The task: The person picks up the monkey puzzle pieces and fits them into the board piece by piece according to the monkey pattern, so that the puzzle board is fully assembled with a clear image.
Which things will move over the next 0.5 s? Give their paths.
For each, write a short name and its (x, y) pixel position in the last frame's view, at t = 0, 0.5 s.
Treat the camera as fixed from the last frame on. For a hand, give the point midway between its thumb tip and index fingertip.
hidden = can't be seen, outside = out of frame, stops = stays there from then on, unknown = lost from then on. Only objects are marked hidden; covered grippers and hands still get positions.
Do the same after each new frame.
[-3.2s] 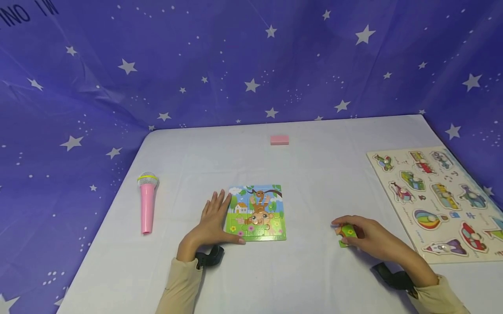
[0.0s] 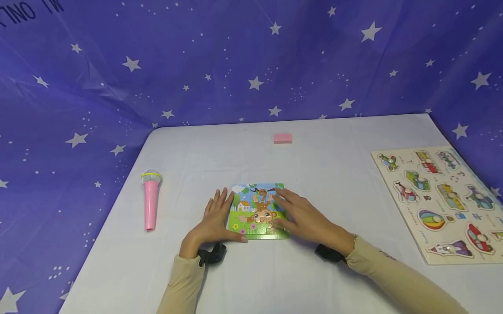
right hand: (272, 211) (277, 246)

